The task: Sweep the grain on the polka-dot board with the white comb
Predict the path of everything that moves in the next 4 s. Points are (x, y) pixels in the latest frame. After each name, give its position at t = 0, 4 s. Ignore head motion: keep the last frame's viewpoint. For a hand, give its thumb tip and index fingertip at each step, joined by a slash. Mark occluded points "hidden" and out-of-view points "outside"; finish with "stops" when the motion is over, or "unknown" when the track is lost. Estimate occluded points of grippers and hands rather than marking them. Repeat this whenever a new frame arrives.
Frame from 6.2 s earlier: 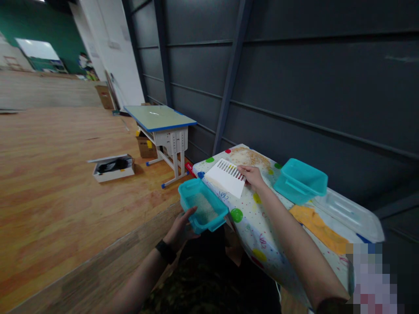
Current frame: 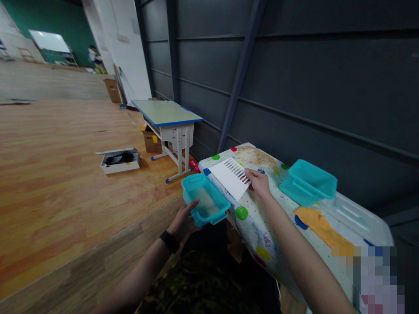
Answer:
teal container with white rice: (206, 200) (334, 162)
teal container with yellow beans: (308, 183) (311, 193)
left hand: (199, 202)/(200, 203) (281, 171)/(278, 175)
right hand: (241, 169)/(241, 172) (304, 224)/(294, 230)

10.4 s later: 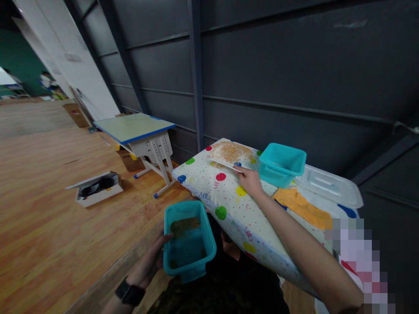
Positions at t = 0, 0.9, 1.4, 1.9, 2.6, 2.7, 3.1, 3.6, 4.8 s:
white plastic comb: (227, 165) (225, 165) (230, 163) (224, 164) (221, 166) (221, 165) (218, 168) (219, 170) (228, 177)
teal container with yellow beans: hidden (190, 236) (188, 234) (188, 233) (188, 233) (188, 234) (190, 232) (193, 228) (192, 223)
right hand: (239, 174)/(230, 169) (237, 173)/(232, 170) (237, 171)/(235, 169) (236, 172)/(231, 170) (230, 173)/(227, 171) (230, 172)/(227, 171) (227, 174)/(230, 182) (227, 174)/(239, 181) (231, 181)/(241, 189)

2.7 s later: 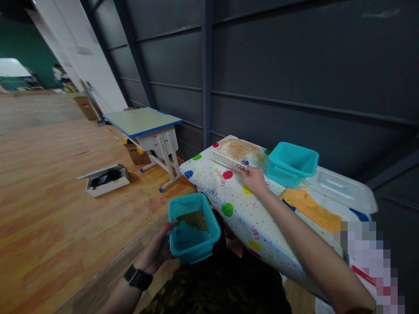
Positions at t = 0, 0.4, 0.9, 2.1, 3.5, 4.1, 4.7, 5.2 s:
white plastic comb: (228, 162) (225, 165) (227, 167) (236, 174) (245, 186) (238, 191) (238, 192) (243, 182)
teal container with yellow beans: (193, 228) (195, 226) (199, 223) (198, 218) (201, 222) stops
left hand: (179, 223)/(184, 224) (181, 221)/(186, 222) (184, 218)/(185, 214) (189, 217)/(186, 211) stops
right hand: (237, 170)/(234, 168) (234, 172)/(237, 179) (235, 171)/(246, 179) (239, 178)/(248, 187) (250, 192)/(252, 186) (243, 199)/(243, 193) (244, 200)/(244, 192) (246, 187)/(250, 188)

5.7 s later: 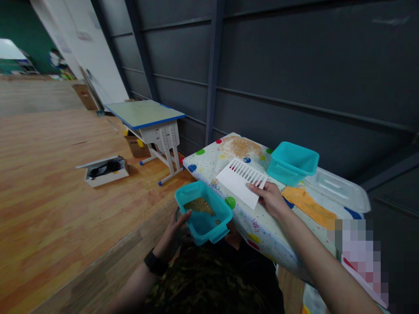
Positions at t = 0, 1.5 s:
right hand: (245, 187)/(247, 186) (241, 178)/(243, 184)

